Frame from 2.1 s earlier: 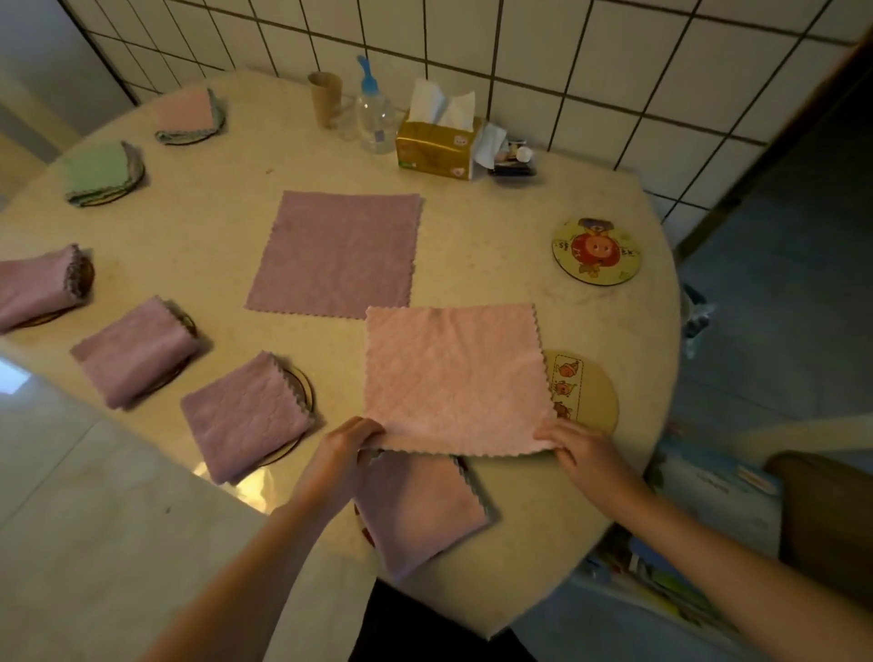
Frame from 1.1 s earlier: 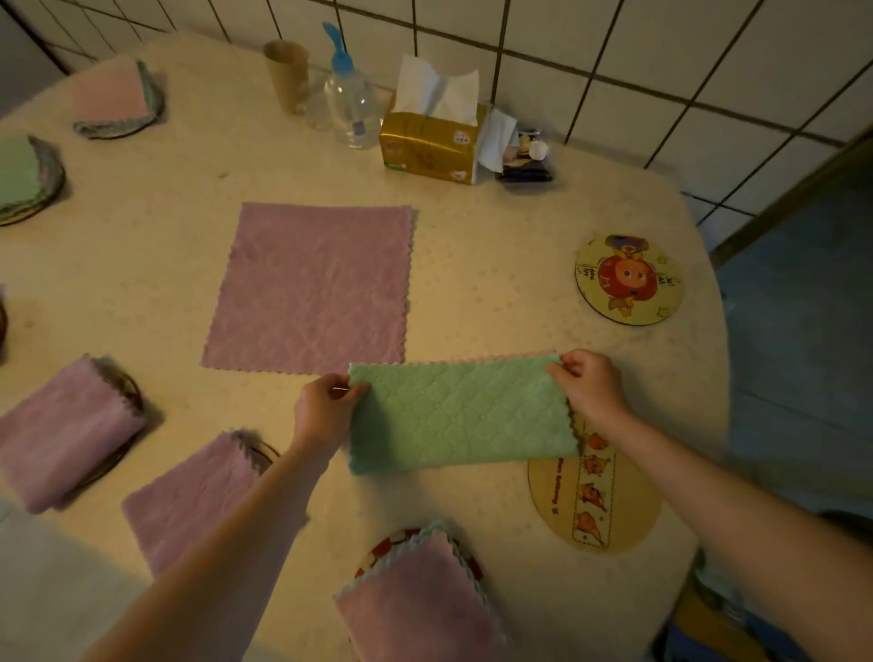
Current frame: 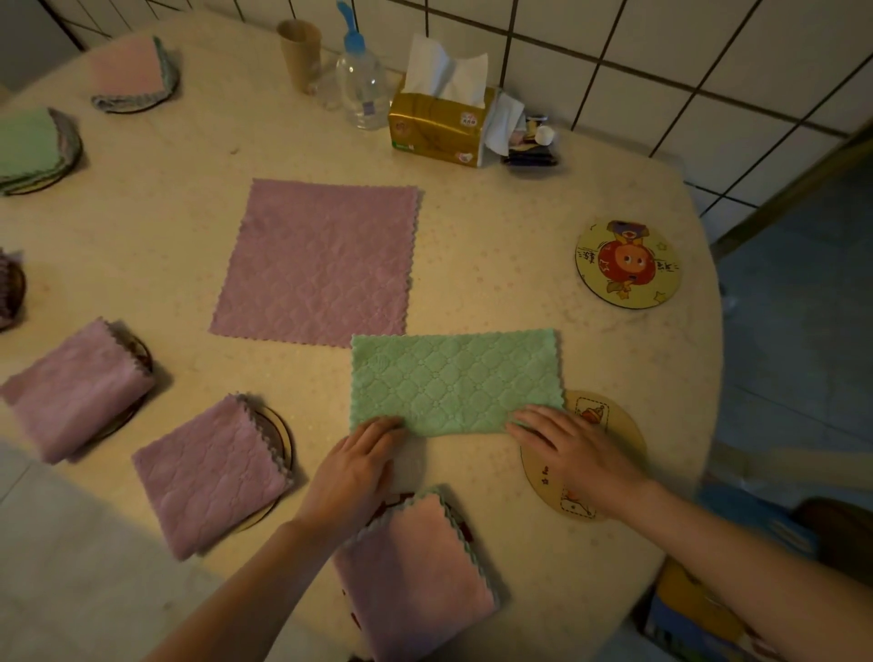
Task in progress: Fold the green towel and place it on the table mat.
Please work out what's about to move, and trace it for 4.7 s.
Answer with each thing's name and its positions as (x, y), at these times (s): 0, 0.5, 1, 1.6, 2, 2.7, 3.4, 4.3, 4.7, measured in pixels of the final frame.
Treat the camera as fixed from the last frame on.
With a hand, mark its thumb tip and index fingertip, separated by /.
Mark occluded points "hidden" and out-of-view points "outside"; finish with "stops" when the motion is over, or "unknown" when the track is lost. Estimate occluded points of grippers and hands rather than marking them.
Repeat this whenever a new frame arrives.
green towel with pink reverse: (457, 382) (457, 379) (419, 416) (407, 423) (404, 412) (369, 387) (372, 389) (401, 369) (563, 406)
left hand: (393, 466)/(404, 433) (367, 430)/(375, 417) (310, 447)/(328, 408) (430, 498)/(437, 472) (410, 475)/(422, 445) (340, 411)/(356, 411) (306, 389)/(297, 375) (363, 378)/(355, 374) (508, 407)/(501, 410)
right hand: (577, 458)/(517, 425) (587, 440)/(530, 413) (475, 506)/(440, 481) (486, 413)/(431, 404) (503, 404)/(438, 404) (410, 361)/(416, 363) (432, 369)/(452, 367) (427, 358)/(439, 353) (592, 385)/(596, 374)

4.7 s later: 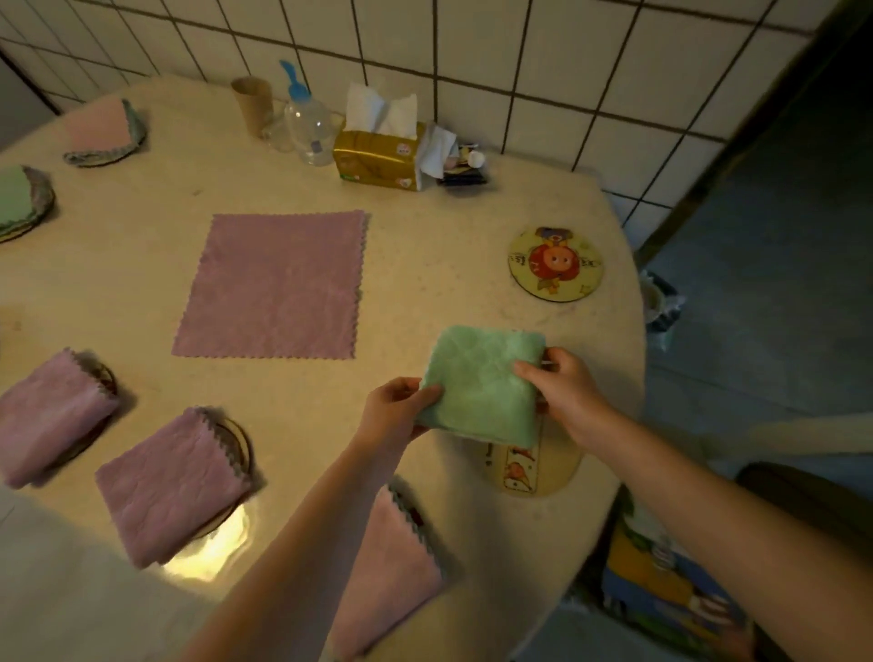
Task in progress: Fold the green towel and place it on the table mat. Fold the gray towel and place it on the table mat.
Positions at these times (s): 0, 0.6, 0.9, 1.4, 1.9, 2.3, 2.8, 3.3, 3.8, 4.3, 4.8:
green towel with pink reverse: (484, 384) (531, 441) (529, 443) (531, 436) (530, 440) (504, 432) stops
gray towel with purple reverse: (276, 284) (276, 284) (276, 284) (276, 284) (276, 284) (276, 284) (271, 282) (264, 262) (272, 270) (280, 363) (312, 353)
left hand: (439, 391)/(433, 394) (477, 440)/(473, 438) (474, 439)/(468, 436) (471, 414)/(465, 409) (470, 405)/(464, 398) (348, 368)/(358, 356) (215, 360)/(236, 345) (216, 347)/(214, 336) (160, 313)/(187, 298) (169, 421)/(190, 405) (230, 315)/(231, 325)
right hand: (513, 365)/(521, 357) (560, 438)/(567, 419) (563, 445)/(571, 431) (562, 457)/(571, 445) (565, 477)/(572, 476) (481, 387)/(483, 363) (355, 380)/(337, 362) (329, 296)/(323, 289) (311, 316)/(312, 296) (343, 426)/(338, 424) (387, 330)/(384, 341)

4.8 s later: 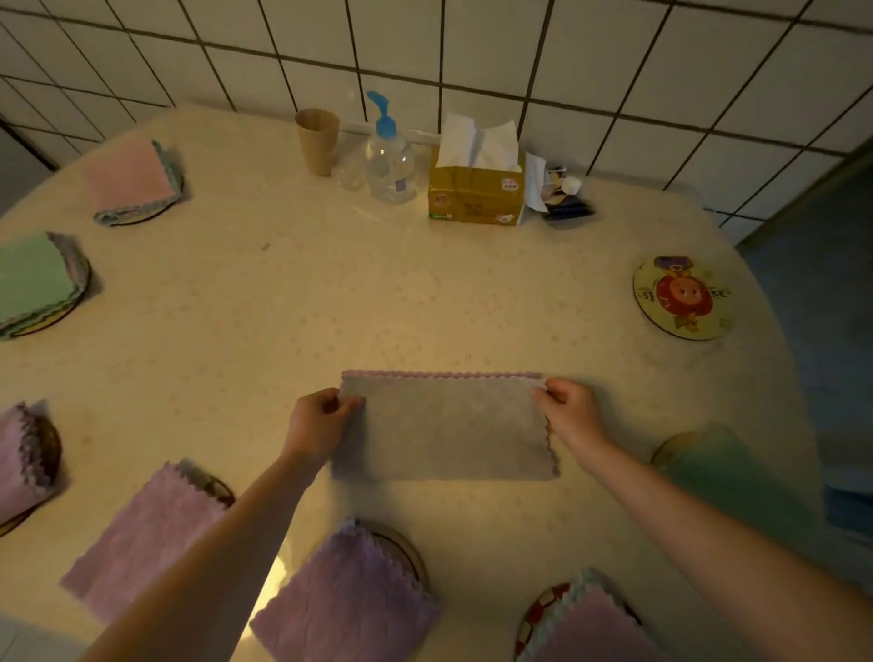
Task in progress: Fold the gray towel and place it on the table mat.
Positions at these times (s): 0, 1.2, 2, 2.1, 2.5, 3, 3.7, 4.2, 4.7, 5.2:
gray towel with purple reverse: (445, 426) (443, 417) (442, 427) (425, 433) (384, 450) (378, 425) (366, 418) (364, 422) (447, 405) (700, 429)
left hand: (360, 398)/(361, 410) (440, 503)/(453, 469) (335, 437)/(341, 433) (310, 423)/(328, 408) (398, 540)/(413, 511) (360, 484)/(375, 497) (327, 445)/(330, 459) (308, 414)/(295, 406) (402, 416)/(401, 408) (684, 426)/(674, 421)
right hand: (534, 393)/(537, 408) (528, 514)/(490, 475) (527, 521)/(480, 498) (488, 541)/(450, 520) (429, 516)/(410, 500) (466, 456)/(425, 439) (393, 396)/(404, 389) (383, 416)/(411, 406) (492, 397)/(498, 385) (778, 419)/(770, 404)

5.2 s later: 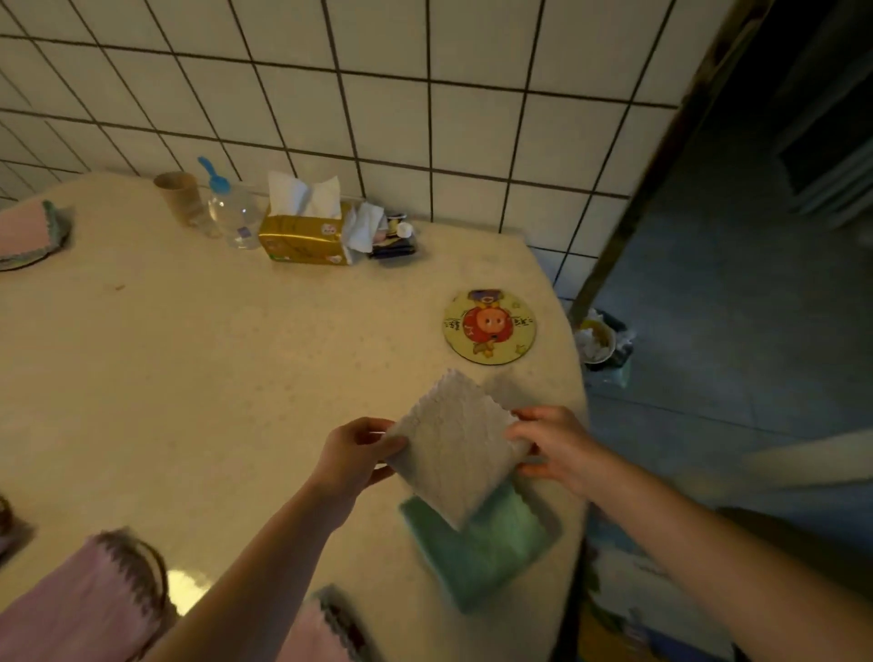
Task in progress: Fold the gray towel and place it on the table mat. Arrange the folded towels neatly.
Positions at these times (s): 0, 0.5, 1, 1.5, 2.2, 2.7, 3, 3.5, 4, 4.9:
green towel with pink reverse: (480, 546) (480, 546) (480, 546) (480, 546) (480, 525) (481, 493) (475, 510) (471, 516) (471, 518) (493, 489)
gray towel with purple reverse: (456, 446) (487, 348) (485, 334) (486, 327) (485, 327) (479, 304) (487, 325) (490, 328) (492, 327) (504, 313)
left hand: (405, 439)/(400, 435) (442, 317)/(435, 315) (435, 305)/(430, 295) (458, 444)/(453, 434) (458, 491)/(447, 466) (464, 472)/(462, 463) (453, 494)/(449, 480) (445, 494)/(441, 491) (444, 497)/(430, 486) (226, 611)/(229, 594)
right hand: (499, 432)/(499, 419) (530, 340)/(530, 333) (518, 321)/(530, 319) (533, 322)/(542, 339) (504, 334)/(511, 343) (500, 293)/(507, 283) (508, 317)/(522, 304) (512, 309)/(527, 292) (515, 307)/(535, 292) (392, 544)/(382, 517)

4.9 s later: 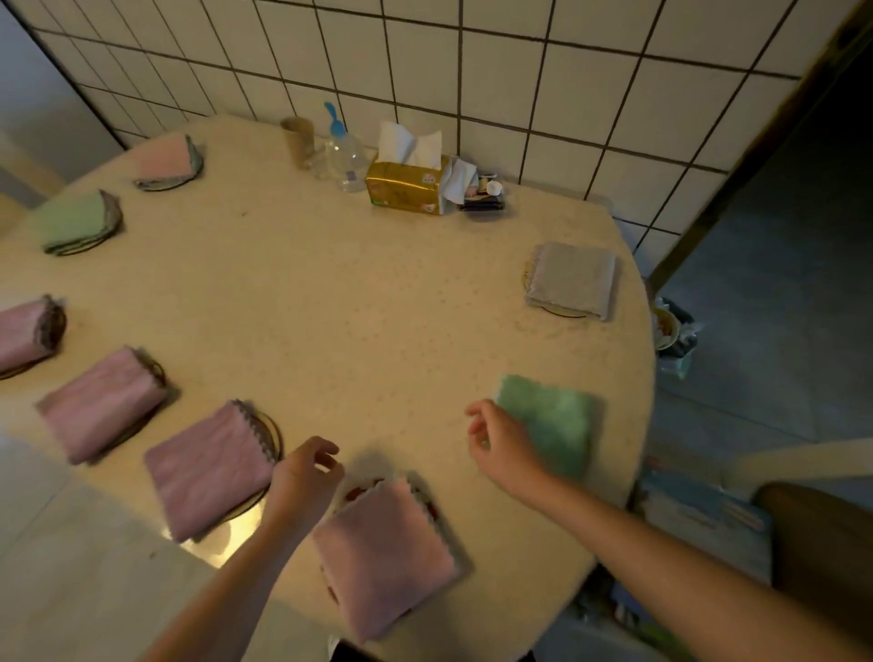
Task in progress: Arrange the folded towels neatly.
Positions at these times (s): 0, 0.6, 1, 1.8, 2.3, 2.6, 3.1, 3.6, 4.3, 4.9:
folded pink towel: (386, 556) (388, 557) (360, 549) (396, 546) (396, 550) (402, 530) stops
folded purple towel: (209, 468) (233, 460) (218, 455) (225, 458) (219, 462) stops
folded purple towel: (102, 404) (102, 404) (102, 404) (102, 404) (102, 404) (102, 404) (103, 403) (137, 409) (82, 395) (130, 405)
folded purple towel: (26, 334) (26, 334) (26, 334) (26, 334) (26, 334) (26, 334) (26, 334) (22, 340) (7, 324) (28, 345)
left hand: (335, 467)/(338, 455) (193, 498)/(166, 501) (179, 474)/(181, 470) (197, 446)/(195, 441) (178, 440)/(166, 448) (137, 434)/(127, 428) outside outside outside outside
right hand: (473, 440)/(466, 418) (385, 514)/(421, 496) (367, 509)/(375, 504) (400, 555)/(423, 522) (416, 557)/(426, 516) (325, 472)/(332, 438) (111, 402)/(130, 384) (118, 380)/(153, 362) (63, 362)/(77, 360) (112, 403)/(138, 398)

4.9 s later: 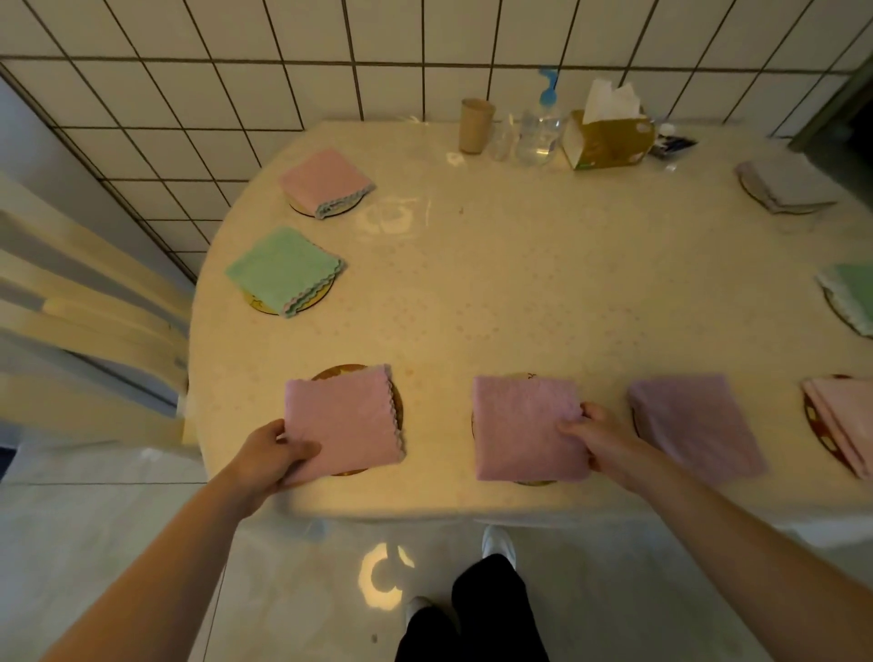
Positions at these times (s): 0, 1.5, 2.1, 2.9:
left hand: (319, 445)/(309, 427) (269, 274)/(259, 288) (265, 268)/(254, 275) (274, 262)/(268, 254)
right hand: (556, 423)/(555, 412) (366, 174)/(371, 172) (330, 171)/(349, 173) (340, 191)/(352, 170)

